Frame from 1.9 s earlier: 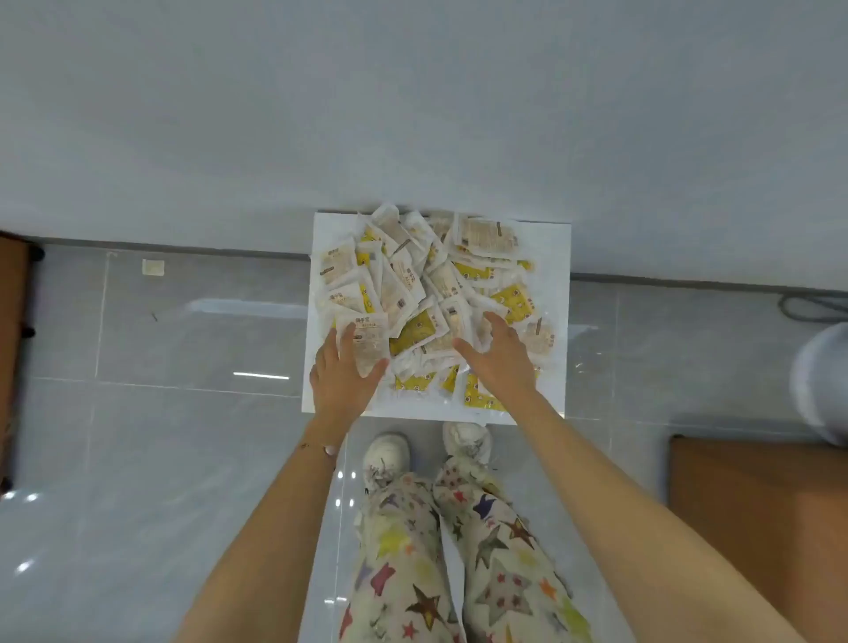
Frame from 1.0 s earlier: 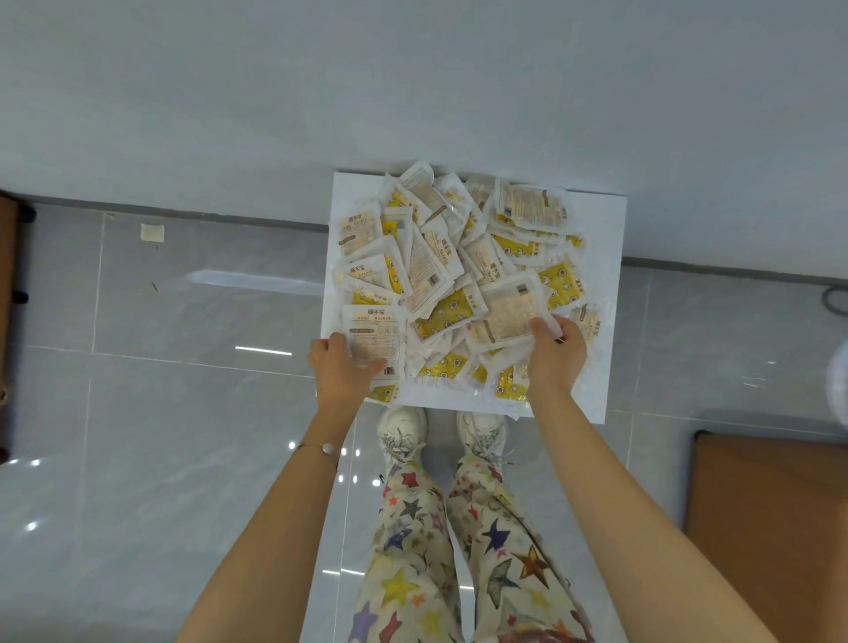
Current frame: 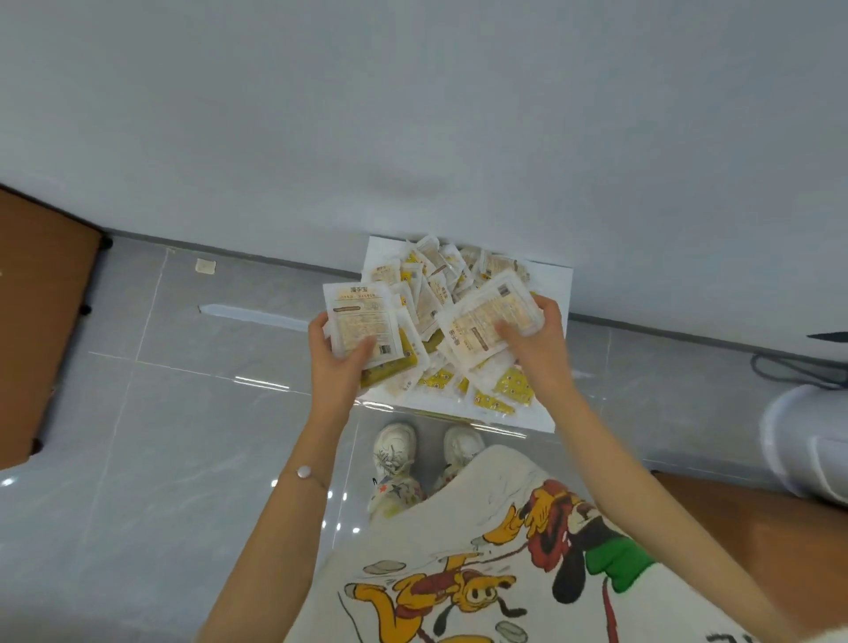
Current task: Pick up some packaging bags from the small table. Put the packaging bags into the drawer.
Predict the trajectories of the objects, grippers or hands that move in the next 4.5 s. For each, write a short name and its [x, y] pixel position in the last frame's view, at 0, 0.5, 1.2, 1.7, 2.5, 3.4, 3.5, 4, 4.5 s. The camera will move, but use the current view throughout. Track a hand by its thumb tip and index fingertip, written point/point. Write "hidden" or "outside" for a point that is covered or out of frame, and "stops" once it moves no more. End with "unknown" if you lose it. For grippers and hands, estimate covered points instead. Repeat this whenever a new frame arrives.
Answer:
bunch of white and yellow packets: [366, 329] [78, 481] outside outside outside outside outside stops
bunch of white and yellow packets: [488, 322] [244, 379] outside outside outside outside outside stops
left hand: [371, 339]/[337, 313] [78, 504]/outside outside outside outside outside outside outside outside
right hand: [498, 319]/[524, 297] [243, 384]/[253, 317] outside outside outside outside outside outside outside

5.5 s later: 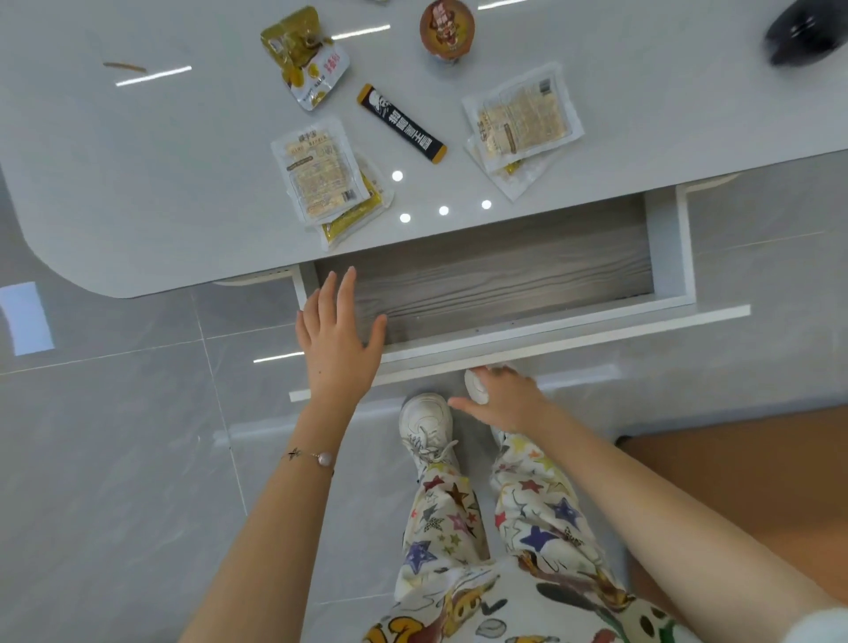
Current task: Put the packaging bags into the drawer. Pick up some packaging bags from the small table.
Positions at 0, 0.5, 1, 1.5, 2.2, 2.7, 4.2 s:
bunch of white and yellow packets: [325, 176] [325, 176] [332, 177] [375, 213] [369, 294] [370, 286] hidden
bunch of white and yellow packets: [522, 123] [522, 123] [513, 133] [486, 185] [461, 285] [446, 277] hidden
left hand: [379, 314]/[348, 271] [341, 205]/[297, 174] [338, 200]/[301, 175] [379, 237]/[336, 196] [362, 314]/[349, 290] [365, 295]/[335, 261] unknown
right hand: [449, 400]/[470, 367] [477, 141]/[503, 100] [506, 147]/[553, 95] [501, 199]/[515, 178] [477, 297]/[481, 278] [446, 275]/[462, 233] unknown

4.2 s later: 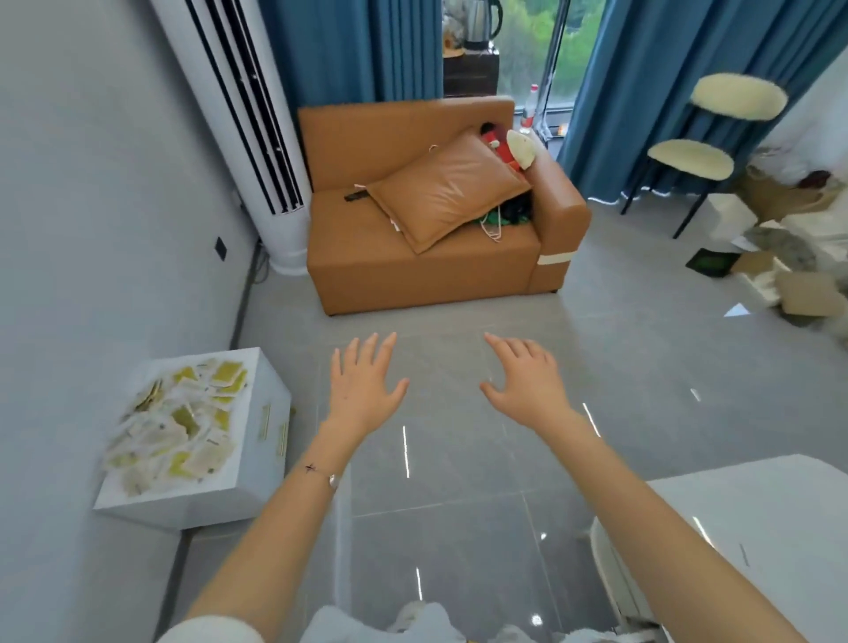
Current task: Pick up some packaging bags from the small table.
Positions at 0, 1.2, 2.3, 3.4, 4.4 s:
bunch of white and yellow packets: hidden hidden [197, 455] [201, 458] [162, 468]
bunch of white and yellow packets: hidden hidden [185, 388] [183, 388] [127, 414]
left hand: [404, 375]/[390, 330] [191, 330]/[156, 340] [176, 463]/[159, 492] [198, 459]/[194, 469] [159, 467]/[163, 489]
right hand: [481, 379]/[489, 331] [226, 288]/[204, 266] [188, 399]/[182, 380] [185, 392]/[184, 385] [124, 406]/[106, 405]

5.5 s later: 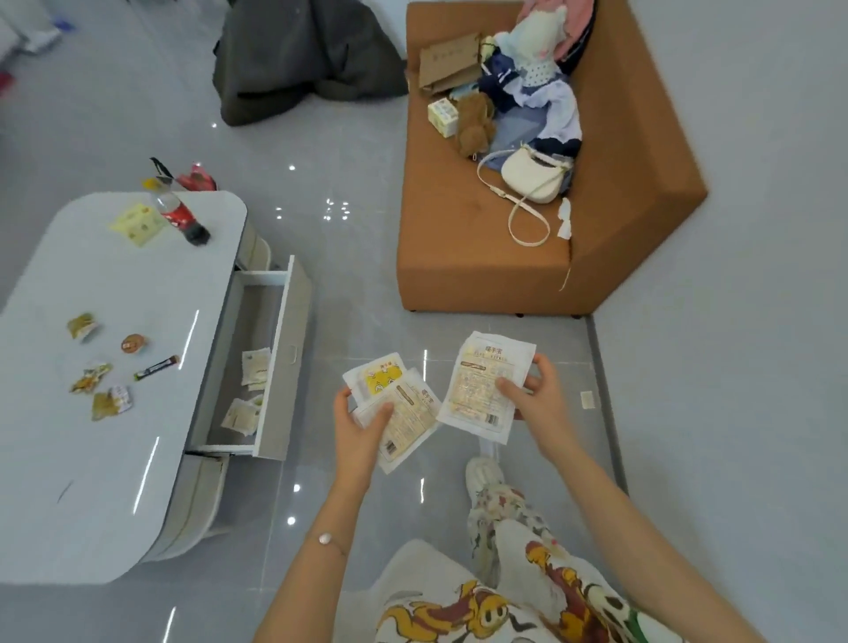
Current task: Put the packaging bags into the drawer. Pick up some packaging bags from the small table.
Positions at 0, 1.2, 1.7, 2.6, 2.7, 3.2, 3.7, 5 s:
bunch of white and yellow packets: [394, 407] [189, 282] [216, 343] [242, 396] [235, 390] [240, 395] [240, 395] hidden
bunch of white and yellow packets: [485, 384] [223, 226] [223, 285] [253, 341] [244, 339] [243, 342] [243, 342] hidden
left hand: [392, 406]/[366, 387] [176, 277]/[153, 290] [202, 339]/[193, 356] [237, 393]/[226, 409] [231, 388]/[218, 403] [137, 352]/[113, 375] [51, 460]/outside outside
right hand: [498, 381]/[515, 358] [222, 214]/[219, 200] [218, 276]/[214, 269] [255, 340]/[250, 332] [249, 341]/[240, 332] [145, 309]/[121, 307] [20, 421]/outside outside

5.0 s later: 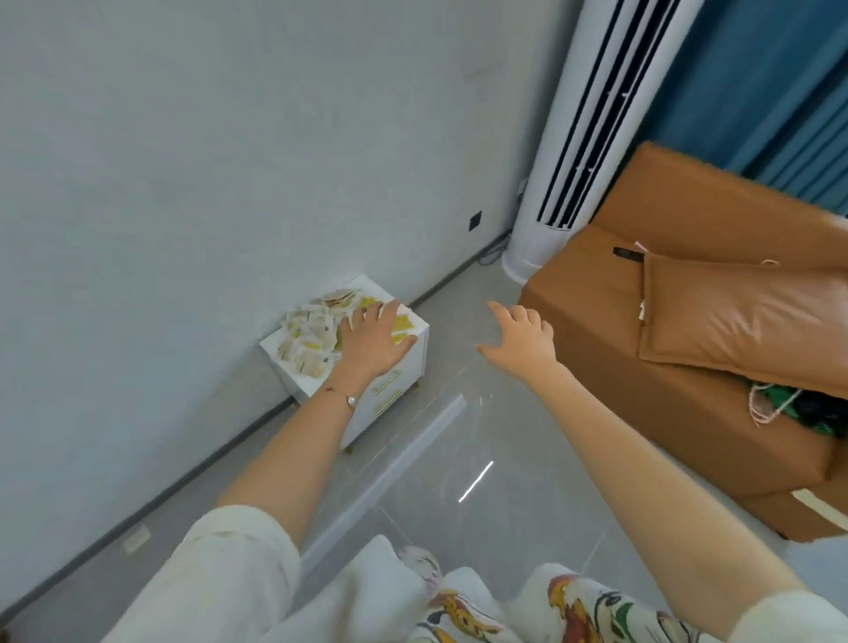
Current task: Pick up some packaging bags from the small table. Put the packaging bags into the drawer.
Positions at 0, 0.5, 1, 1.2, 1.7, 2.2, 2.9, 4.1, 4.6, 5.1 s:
bunch of white and yellow packets: hidden hidden hidden [300, 321] [311, 360] [316, 363] [322, 365] [289, 308] [220, 422] outside
bunch of white and yellow packets: hidden [339, 298] [339, 298] [339, 298] [337, 297] [336, 296] [338, 297] [318, 287] [230, 356] [136, 582]
left hand: [413, 334]/[396, 300] [336, 286]/[315, 269] [301, 289]/[280, 285] [295, 313]/[273, 310] [313, 360]/[287, 354] [311, 361]/[295, 361] [312, 365]/[308, 369] [283, 313]/[278, 314] [222, 423]/[212, 441] outside
right hand: [478, 342]/[495, 299] [394, 269]/[399, 238] [348, 258]/[348, 239] [343, 274]/[343, 259] [341, 294]/[350, 285] [342, 293]/[345, 293] [345, 294]/[346, 284] [326, 273]/[318, 268] [241, 334]/[223, 330] [144, 547]/[109, 557]

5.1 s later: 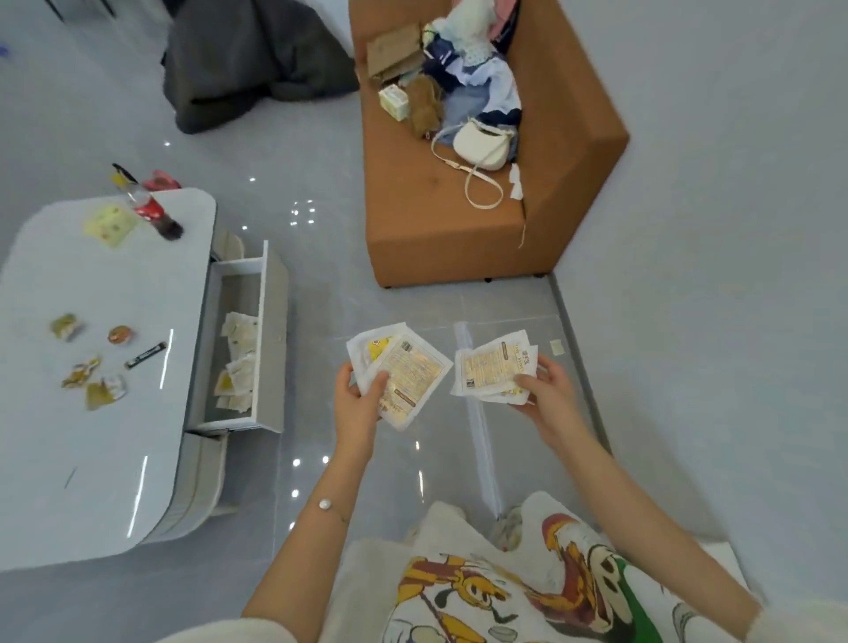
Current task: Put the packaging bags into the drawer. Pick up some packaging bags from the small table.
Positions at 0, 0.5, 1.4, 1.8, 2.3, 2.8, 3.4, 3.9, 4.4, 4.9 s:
bunch of white and yellow packets: [400, 370] [312, 314] [201, 283] [172, 304] [216, 367] [237, 381] [232, 376] [232, 376] hidden hidden
bunch of white and yellow packets: [496, 367] [387, 271] [231, 206] [203, 219] [227, 307] [243, 330] [229, 316] [229, 316] hidden hidden
left hand: [386, 372]/[372, 361] [302, 317]/[285, 314] [191, 286]/[180, 301] [164, 310]/[162, 321] [217, 371]/[215, 376] [236, 387]/[236, 398] [131, 333]/[101, 352] [16, 364]/outside [253, 611]/outside outside
right hand: [515, 381]/[524, 357] [407, 268]/[408, 251] [248, 199]/[242, 192] [212, 209]/[209, 205] [230, 297]/[226, 298] [249, 316]/[244, 321] [140, 283]/[117, 285] [1, 340]/outside [139, 612]/outside outside

